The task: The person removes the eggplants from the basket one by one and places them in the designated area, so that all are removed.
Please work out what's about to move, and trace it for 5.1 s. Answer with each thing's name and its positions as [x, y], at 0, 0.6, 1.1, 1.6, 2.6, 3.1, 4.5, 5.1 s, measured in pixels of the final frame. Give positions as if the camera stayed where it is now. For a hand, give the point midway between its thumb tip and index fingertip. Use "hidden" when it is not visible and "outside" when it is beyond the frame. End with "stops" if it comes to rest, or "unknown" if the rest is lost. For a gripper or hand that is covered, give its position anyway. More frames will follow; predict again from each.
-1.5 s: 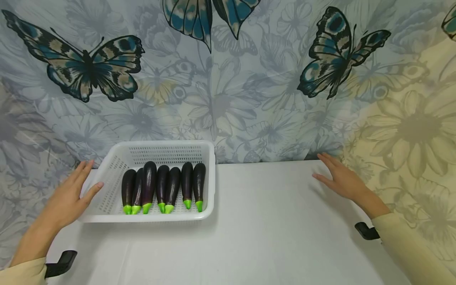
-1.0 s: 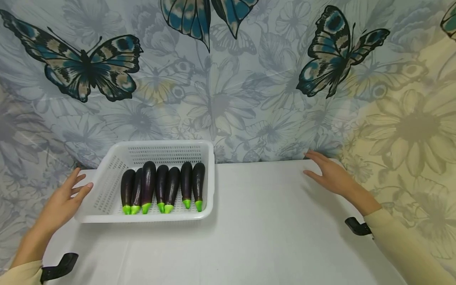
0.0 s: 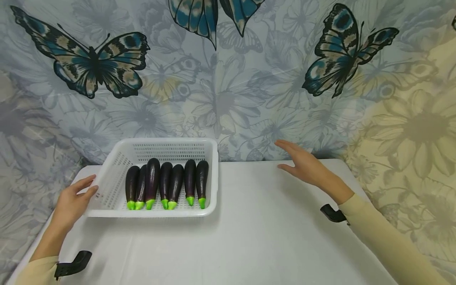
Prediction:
right hand: [284, 155] [250, 153] [228, 152] [212, 152] [201, 161] [200, 166] [199, 163] [195, 164]

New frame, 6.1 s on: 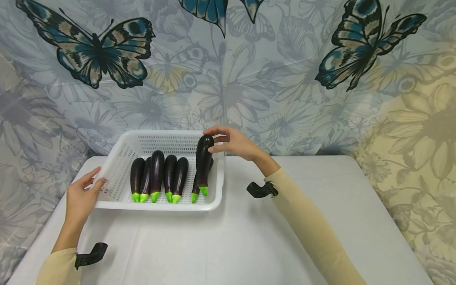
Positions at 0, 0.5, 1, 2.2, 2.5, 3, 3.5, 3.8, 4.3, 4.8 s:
dark purple eggplant with green stem: [203, 162] [225, 151] [239, 157] [235, 172] [239, 172] [241, 173] [240, 173] [242, 174] [238, 170] [238, 170]
right hand: [212, 142] [237, 128] [251, 135] [246, 156] [248, 155] [248, 156] [250, 156] [253, 156] [257, 151] [253, 149]

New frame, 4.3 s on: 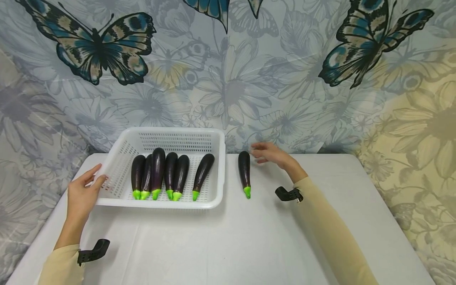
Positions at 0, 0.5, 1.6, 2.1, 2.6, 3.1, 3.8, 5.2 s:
dark purple eggplant with green stem: [202, 174] [202, 174] [202, 174] [202, 174] [202, 174] [202, 175] [200, 175] [193, 172]
right hand: [259, 150] [255, 147] [221, 138] [199, 145] [198, 155] [207, 161] [202, 163] [196, 155]

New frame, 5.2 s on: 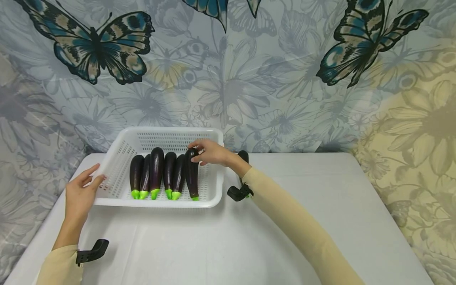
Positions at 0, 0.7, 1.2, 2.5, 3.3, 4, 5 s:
dark purple eggplant with green stem: [192, 172] [194, 163] [205, 153] [244, 163] [256, 169] stops
right hand: [195, 154] [201, 144] [217, 131] [255, 142] [266, 150] [264, 152] [268, 151]

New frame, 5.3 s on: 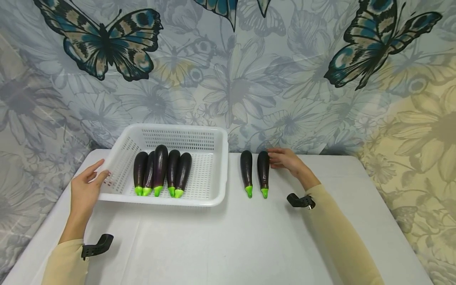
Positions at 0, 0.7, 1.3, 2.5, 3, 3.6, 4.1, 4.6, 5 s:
right hand: [275, 153] [277, 146] [266, 137] [235, 131] [215, 133] [197, 147] [192, 158] [188, 161] [184, 161]

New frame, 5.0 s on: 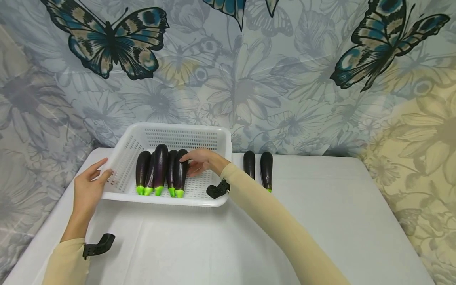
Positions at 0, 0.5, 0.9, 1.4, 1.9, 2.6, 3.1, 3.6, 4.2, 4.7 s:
dark purple eggplant with green stem: [180, 172] [180, 168] [182, 167] [187, 164] [196, 158] [220, 154] [233, 153] [251, 152] [270, 163] [278, 166]
right hand: [187, 161] [183, 159] [184, 159] [192, 153] [205, 143] [230, 135] [243, 135] [261, 136] [280, 147] [287, 151]

